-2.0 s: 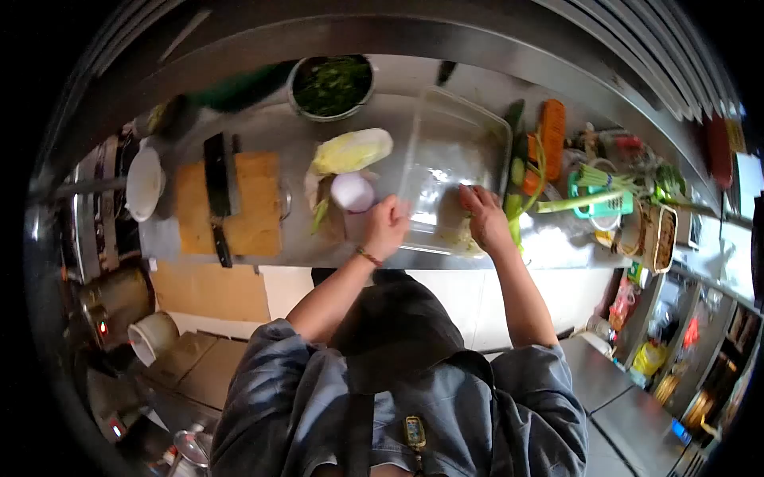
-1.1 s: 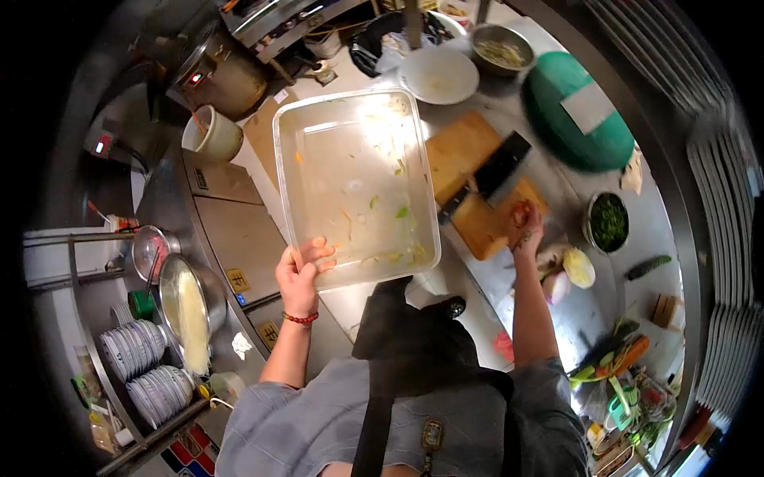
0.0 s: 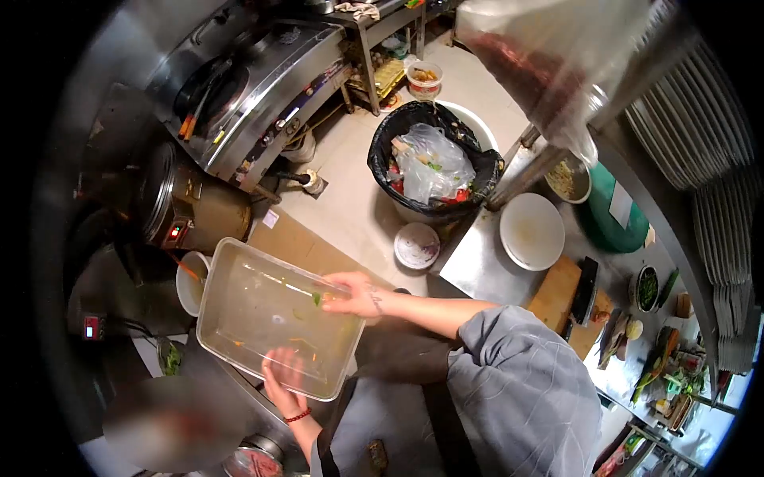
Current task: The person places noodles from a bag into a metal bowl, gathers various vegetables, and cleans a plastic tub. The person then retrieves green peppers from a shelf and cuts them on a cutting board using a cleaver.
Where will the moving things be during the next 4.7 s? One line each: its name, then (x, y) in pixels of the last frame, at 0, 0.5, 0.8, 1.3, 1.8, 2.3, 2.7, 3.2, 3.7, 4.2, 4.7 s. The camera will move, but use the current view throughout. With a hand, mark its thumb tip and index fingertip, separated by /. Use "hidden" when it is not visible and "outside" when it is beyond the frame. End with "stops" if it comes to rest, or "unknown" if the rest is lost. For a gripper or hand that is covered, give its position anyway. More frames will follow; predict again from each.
clear plastic tub: (281, 316) (242, 178) (232, 126) (250, 61) (273, 38) (359, 0) (391, 10) (455, 12) (472, 1) outside outside
beige cleaning cloth: (357, 11) (357, 11) (357, 11) (357, 11) (354, 18) outside outside (443, 17) (458, 31) (481, 40) (445, 61)
left hand: (267, 366)/(270, 351) (218, 220)/(223, 199) (206, 159)/(210, 142) (225, 73)/(230, 74) (252, 44)/(253, 48) (330, 12)/(341, 3) (365, 12)/(380, 3) (417, 15)/outside (423, 9)/outside (417, 7)/outside (409, 8)/outside
right hand: (326, 308)/(316, 282) (280, 178)/(286, 173) (312, 123)/(331, 111) (345, 23)/(351, 14) (358, 23)/(361, 24) outside outside (434, 28)/(443, 14) (432, 37)/(431, 26) (467, 49)/(476, 32) (432, 64)/(434, 59)

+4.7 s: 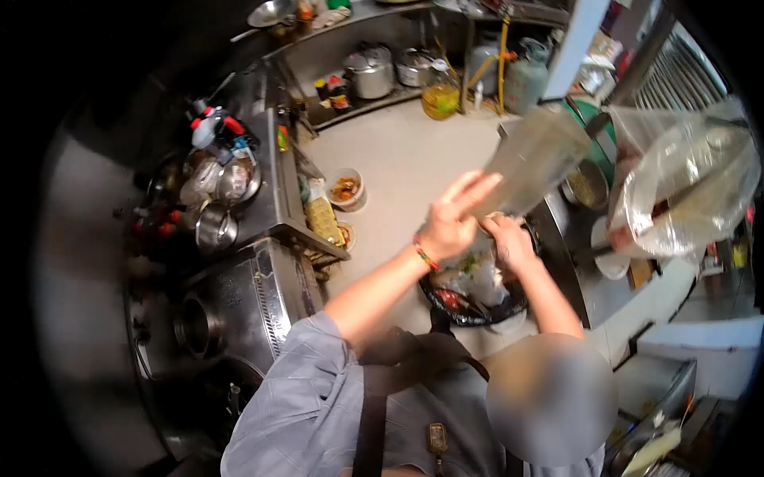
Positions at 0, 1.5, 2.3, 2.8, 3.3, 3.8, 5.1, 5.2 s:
clear plastic tub: (531, 161) (448, 176) (456, 193) (363, 186) (229, 232) (161, 280) (200, 170) (227, 150)
beige cleaning cloth: (501, 219) (516, 289) (457, 268) (482, 299) (448, 241) (290, 103) hidden hidden
left hand: (464, 213)/(494, 179) (404, 209)/(397, 165) (402, 232)/(408, 192) (314, 252)/(319, 220) (220, 300)/(197, 279) (152, 317)/(154, 322) (188, 226)/(167, 214) (213, 213)/(187, 192)
right hand: (496, 234)/(485, 224) (515, 268)/(511, 260) (460, 262)/(459, 257) (482, 276)/(490, 276) (480, 219)/(483, 213) (309, 99)/(310, 95) (419, 295)/(415, 294) (429, 317)/(426, 313)

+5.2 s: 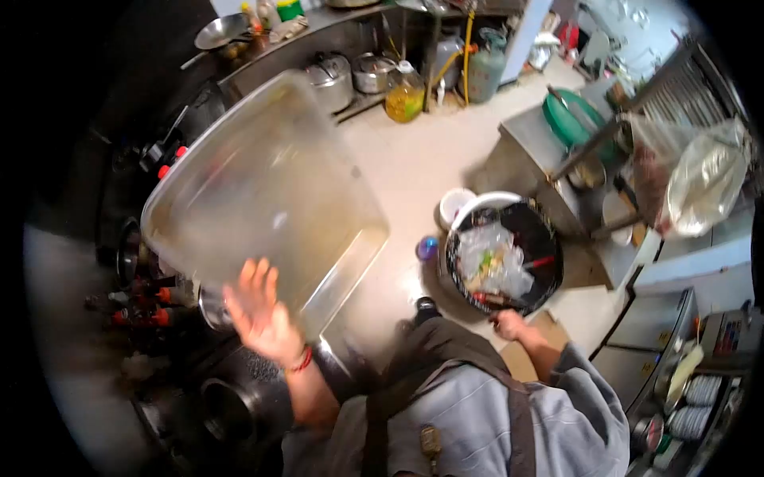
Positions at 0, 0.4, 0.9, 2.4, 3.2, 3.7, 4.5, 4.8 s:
clear plastic tub: (269, 205) (473, 216) (607, 361) (666, 270) (648, 162) (648, 155) stops
trash bin with black liner: (501, 259) (520, 265) (520, 265) (520, 265) hidden hidden hidden hidden
left hand: (278, 302)/(225, 283) (468, 319)/(477, 300) (603, 392)/(626, 378) (678, 269)/(682, 253) (659, 167)/(652, 158) (671, 216)/(671, 213) (609, 187)/(604, 186) (620, 187)/(611, 192)
right hand: (497, 326)/(490, 323) (527, 281)/(533, 274) (601, 378)/(600, 378) (669, 306)/(665, 307) (687, 254)/(686, 253) (664, 245)/(662, 244) (647, 265)/(645, 265) (645, 266)/(643, 266)

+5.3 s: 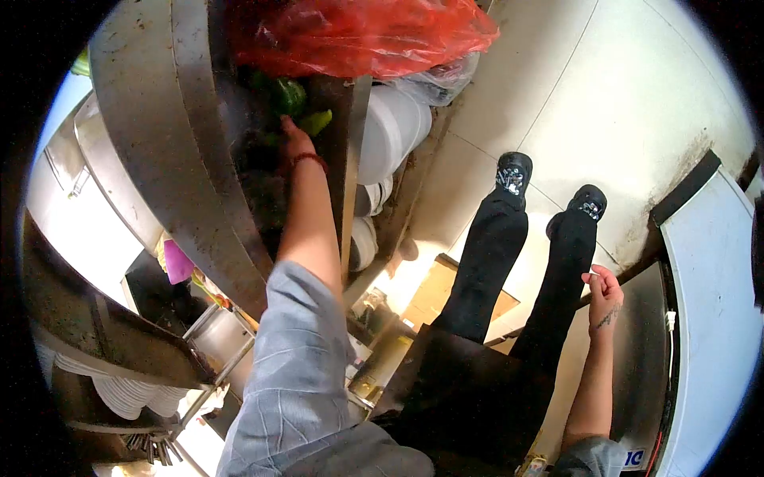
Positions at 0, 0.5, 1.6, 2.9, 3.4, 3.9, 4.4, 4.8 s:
long light-green pepper: (314, 123) (326, 152) (574, 247) (578, 313) (551, 284) (548, 285) (547, 280) (540, 288)
oblong green bell pepper: hidden hidden (549, 225) (538, 303) (490, 276) (484, 271) (485, 265) (479, 273)
blocky green bell pepper: (286, 97) (286, 97) (287, 89) (503, 284) (465, 268) (477, 260) (476, 259) (472, 265)
clear plastic bag: hidden hidden hidden (275, 193) (275, 193) (275, 193) (267, 193) (278, 167)
left hand: (282, 122)/(279, 140) (292, 126)/(291, 146) (277, 82)/(249, 91) (485, 316)/(498, 271) (307, 209)/(307, 204) (301, 194)/(300, 191) (299, 206)/(291, 201) (317, 111)/(303, 99)
right hand: (594, 274)/(593, 266) (591, 266)/(590, 260) (573, 257)/(552, 213) (575, 307)/(549, 264) (518, 274)/(484, 245) (513, 263)/(499, 243) (511, 262)/(496, 246) (497, 262)/(489, 249)

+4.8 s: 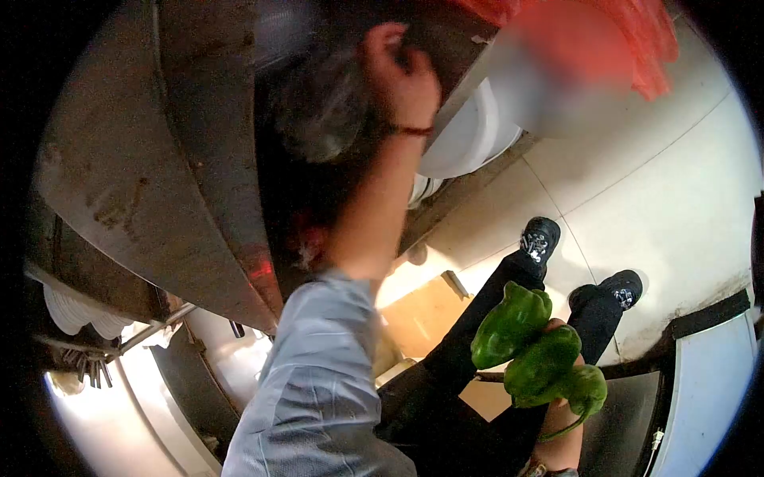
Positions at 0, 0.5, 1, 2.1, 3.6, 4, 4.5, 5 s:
long light-green pepper: (581, 389) (574, 388) (555, 386) (538, 386) (566, 384) (570, 472) hidden (88, 243)
oblong green bell pepper: (542, 363) (535, 363) (520, 361) (504, 354) (531, 357) (534, 449) outside (101, 238)
blocky green bell pepper: (511, 324) (504, 325) (490, 325) (471, 317) (501, 322) (502, 401) (192, 439) (119, 188)
clear plastic bag: (325, 105) (343, 121) (436, 101) (436, 150) (427, 204) (393, 364) (280, 471) (264, 397)
left hand: (409, 54)/(401, 30) (375, 242)/(339, 218) (504, 211)/(510, 147) (353, 180)/(331, 154) (386, 175)/(407, 164) (377, 290)/(408, 301) (304, 445)/(332, 423) (302, 409)/(305, 395)
right hand: (553, 344)/(546, 321) (561, 338)/(545, 316) (530, 347)/(523, 323) (513, 373)/(504, 312) (542, 343)/(534, 320) outside/(567, 442) unknown

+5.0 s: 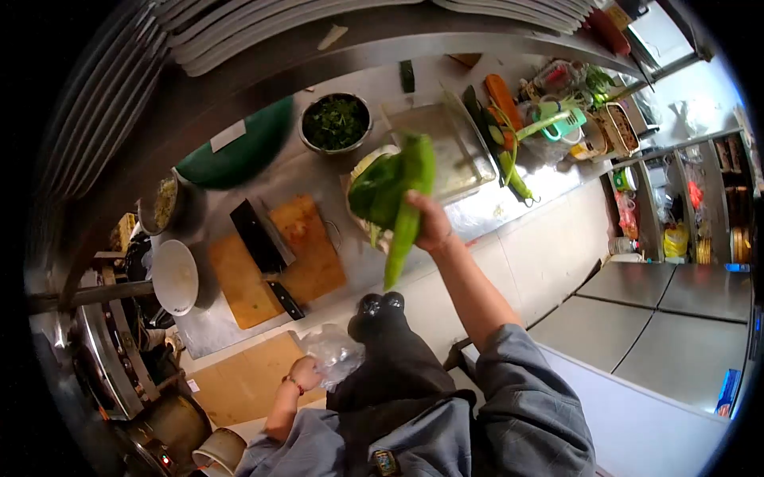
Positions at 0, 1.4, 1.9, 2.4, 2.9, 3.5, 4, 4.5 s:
long light-green pepper: (409, 209) (301, 226) stops
oblong green bell pepper: (388, 203) (319, 205) (319, 205) (319, 205) (319, 205) (319, 205) (319, 205) hidden
blocky green bell pepper: (374, 182) (342, 179) (342, 179) (342, 179) (342, 179) (342, 179) (342, 179) hidden
clear plastic bag: (332, 354) (122, 280) (146, 280) (152, 283) (159, 285) stops
left hand: (326, 377)/(320, 370) (127, 298)/(122, 291) (102, 286)/(104, 288) (97, 279)/(96, 276) (188, 368)/(186, 361) (283, 476)/(277, 473) (246, 447)/(246, 445) (233, 410)/(232, 406)
right hand: (408, 195)/(393, 183) (314, 405)/(308, 391) (359, 424)/(360, 413) (345, 422)/(344, 411) (336, 406)/(336, 397) (244, 274)/(237, 266) (280, 417)/(273, 410) (278, 381)/(272, 369)

